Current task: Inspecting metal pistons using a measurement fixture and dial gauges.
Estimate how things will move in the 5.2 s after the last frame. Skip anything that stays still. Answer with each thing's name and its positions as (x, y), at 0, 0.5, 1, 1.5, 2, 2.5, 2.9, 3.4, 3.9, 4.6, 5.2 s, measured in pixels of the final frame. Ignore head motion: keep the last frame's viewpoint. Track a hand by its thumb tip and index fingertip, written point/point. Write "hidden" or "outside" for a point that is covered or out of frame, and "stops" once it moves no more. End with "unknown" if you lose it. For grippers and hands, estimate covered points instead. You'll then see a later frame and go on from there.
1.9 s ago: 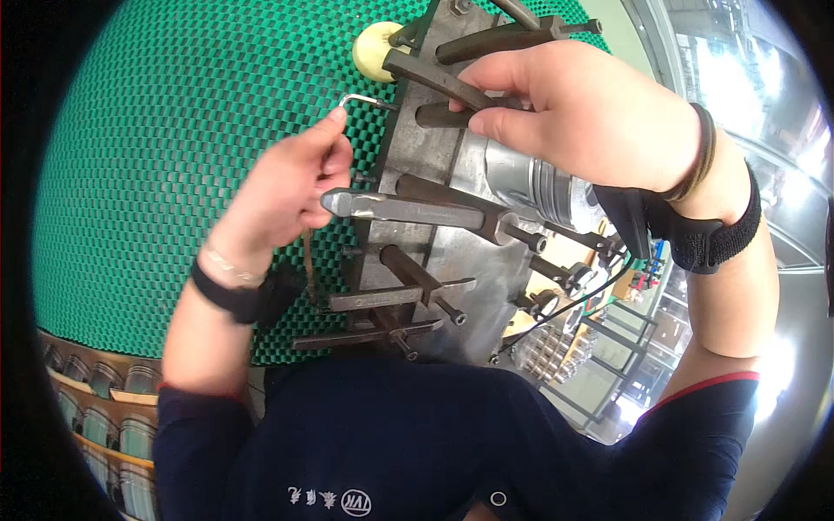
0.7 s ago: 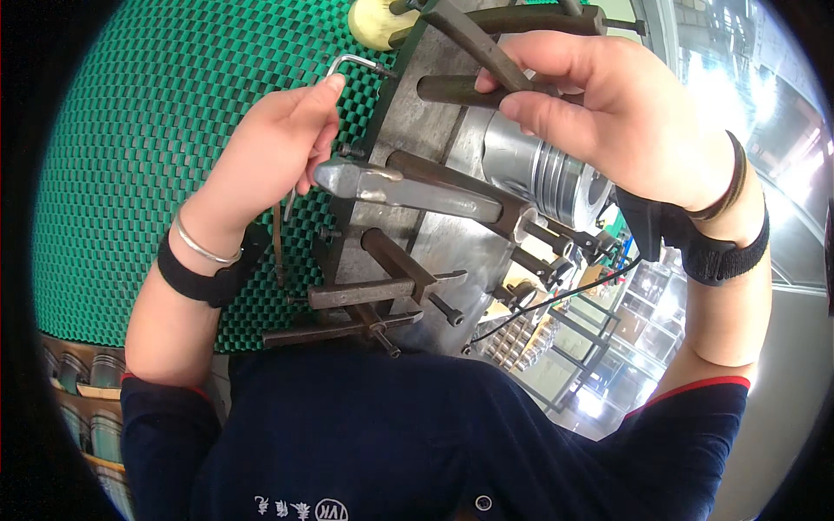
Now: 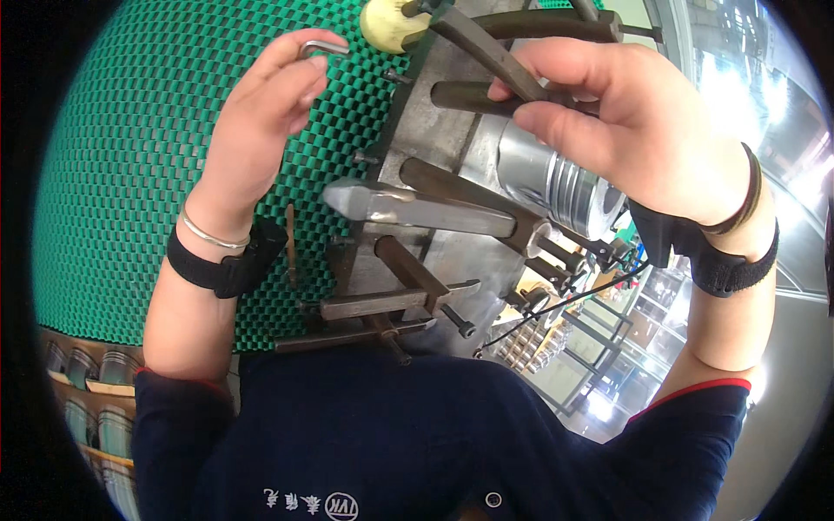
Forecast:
L-shaped steel hex key: (310, 49) (311, 162) (376, 72) (334, 89) (338, 84) (335, 85) (340, 66) hidden (637, 482) (628, 503) (611, 401)
silver grooved metal piston: (558, 177) (558, 177) (558, 177) (558, 177) (566, 172) (560, 168) (577, 172) (591, 185) stops
dark steel locating arm on a post: (502, 63) (504, 62) (503, 64) (607, 181) stops
left hand: (317, 56)/(342, 54) (363, 52)/(382, 78) (371, 70)/(384, 80) (345, 103)/(350, 75) (343, 99)/(347, 77) (341, 102)/(345, 80) (334, 96)/(337, 82) unknown
right hand: (539, 120)/(511, 94) (547, 122)/(520, 102) (546, 124)/(521, 102) (612, 207)/(627, 92) (574, 226)/(618, 121) (572, 225)/(615, 117) (575, 231)/(637, 140) (592, 405)/(621, 391) (703, 359)/(715, 352) (689, 410)/(703, 402) (587, 417)/(600, 387)

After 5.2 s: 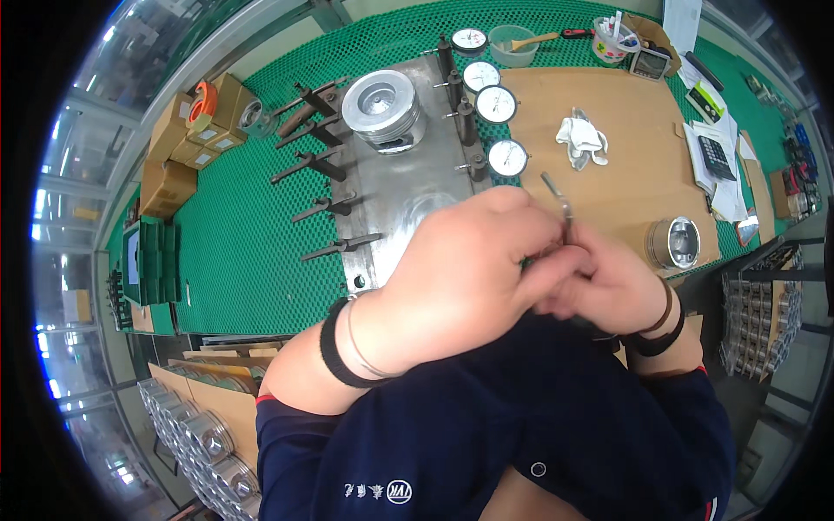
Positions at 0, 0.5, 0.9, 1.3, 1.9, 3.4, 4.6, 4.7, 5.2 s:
L-shaped steel hex key: (568, 224) (580, 178) (584, 161) (547, 148) (523, 147) (534, 142) (509, 135) (508, 136) (506, 141)
silver grooved metal piston: (383, 111) (383, 111) (383, 111) (399, 112) (415, 97) (370, 86) (432, 95) stops
white-faced dial gauge with a tag: (480, 78) (480, 78) (480, 78) (480, 78) (480, 78) (480, 78) (475, 89) (475, 90) (468, 96)
left hand: (556, 262)/(548, 243) outside (384, 154)/(376, 118) (387, 138)/(385, 69) (414, 118)/(414, 60) (423, 93)/(427, 87) (442, 110)/(443, 89) stops

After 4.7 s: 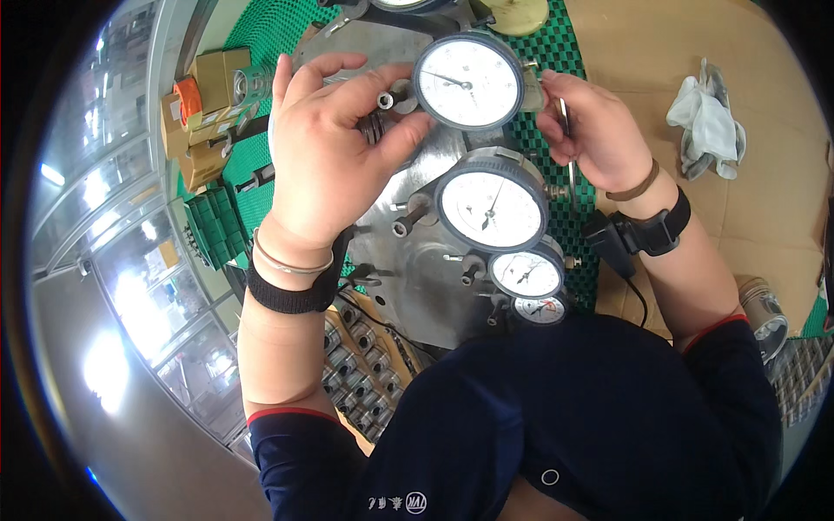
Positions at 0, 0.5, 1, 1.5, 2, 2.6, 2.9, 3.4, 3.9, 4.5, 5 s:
L-shaped steel hex key: (567, 130) (562, 141) (550, 80) hidden hidden hidden hidden hidden hidden hidden hidden
silver grooved metal piston: (373, 128) (373, 128) (373, 128) (373, 128) (373, 128) (361, 128) (359, 129) (359, 133) (386, 151) (399, 157) (399, 157)
white-faced dial gauge with a tag: (468, 82) (463, 84) (461, 86) (453, 90) (454, 92) (472, 89) (463, 90) (458, 89) (457, 85) (385, 81) (373, 79)
left hand: (415, 120)/(408, 76) (411, 124)/(404, 79) (411, 126)/(404, 79) (410, 132)/(398, 82) (405, 143)/(391, 72) (350, 171)/(309, 69) (354, 168)/(310, 70) (369, 158)/(319, 69) (373, 95)/(360, 103) (364, 91)/(335, 90) (345, 93)/(319, 94)
right hand: (550, 73)/(540, 106) (532, 71)/(538, 105) (523, 79)/(539, 113) (549, 69)/(526, 77) (493, 107)/(490, 95) (489, 109)/(485, 82) (488, 107)/(486, 85) (486, 107)/(485, 86) (491, 108)/(492, 84) (493, 109)/(484, 95) (492, 108)/(482, 91)

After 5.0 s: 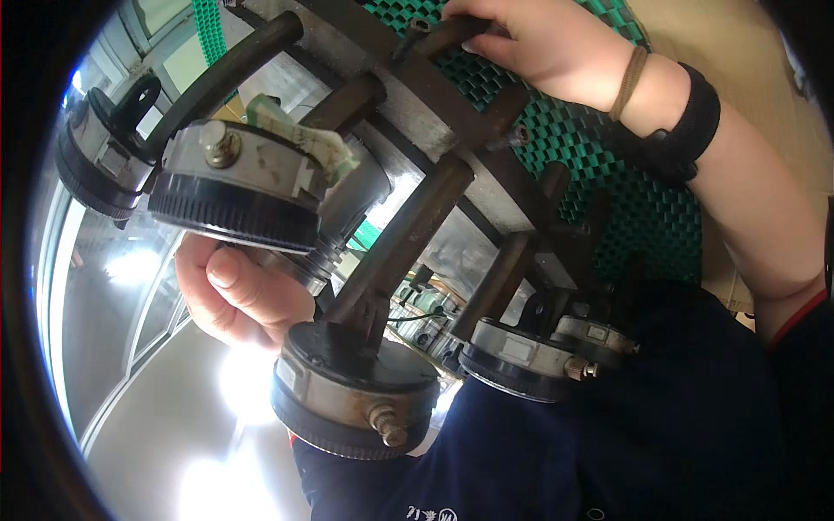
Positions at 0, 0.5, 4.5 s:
white-faced dial gauge with a tag: (241, 186) (262, 184) (191, 237)
left hand: (205, 264)/(235, 204) (218, 263)/(237, 206) (274, 226)/(222, 177)
right hand: (483, 46)/(463, 26) (528, 36)/(520, 26) unknown

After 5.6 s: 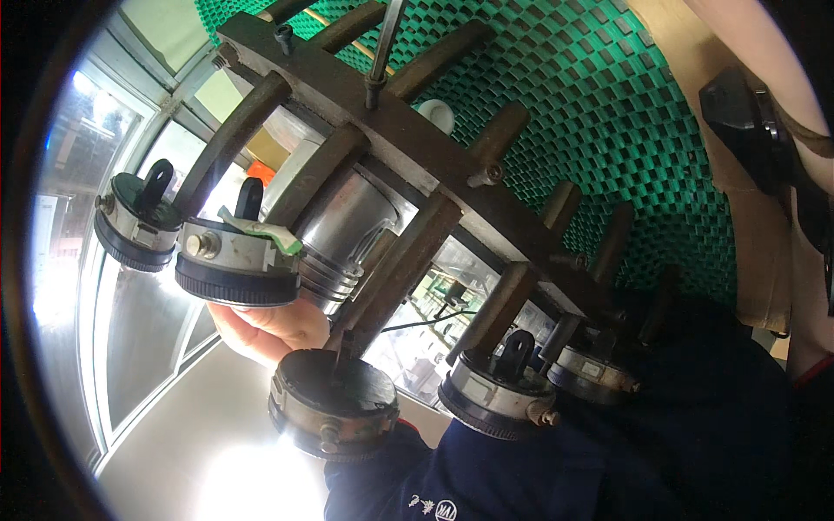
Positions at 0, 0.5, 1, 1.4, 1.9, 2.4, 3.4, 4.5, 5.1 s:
L-shaped steel hex key: hidden hidden hidden outside hidden hidden hidden hidden (375, 175)
silver grooved metal piston: (341, 237) (341, 237) (341, 237) (341, 237) (341, 237) (341, 237) (341, 237) (321, 219) (325, 228)
white-faced dial gauge with a tag: (238, 263) (237, 264) (283, 264) (302, 187) (289, 196) (291, 198) (234, 406) hidden hidden
left hand: (230, 298)/(213, 248) (222, 301)/(207, 251) (239, 296)/(236, 250) (276, 229)/(271, 240) (280, 228)/(270, 240) (277, 231)/(268, 250) (384, 404)/(355, 399) (395, 182)/(412, 178) (374, 180)/(374, 167)

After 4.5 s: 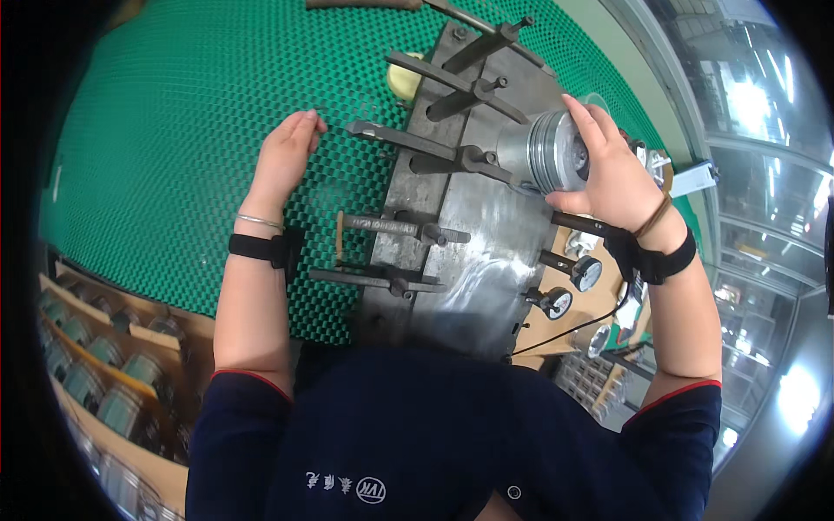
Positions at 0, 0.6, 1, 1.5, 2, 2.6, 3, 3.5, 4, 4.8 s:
L-shaped steel hex key: hidden (383, 103) (387, 107) (364, 150) (365, 146) (366, 148) (370, 173) hidden hidden (345, 103)
silver grooved metal piston: (545, 152) (535, 148) (534, 150) (534, 153) (529, 159) stops
left hand: (312, 111)/(321, 132) (375, 101)/(397, 104) (378, 101)/(403, 106) (391, 97)/(413, 108) (375, 108)/(412, 106) (372, 112)/(402, 111) (374, 97)/(403, 83) (409, 103)/(407, 110) (414, 103)/(416, 114) (291, 88)/(307, 79)
right hand: (558, 199)/(571, 98) (551, 195)/(561, 93) (556, 196)/(561, 94) (556, 195)/(567, 95) (477, 95)/(470, 89) (483, 117)/(466, 95) (493, 116)/(476, 100) (495, 115)/(478, 99) (474, 113)/(467, 104) (498, 114)/(486, 99)

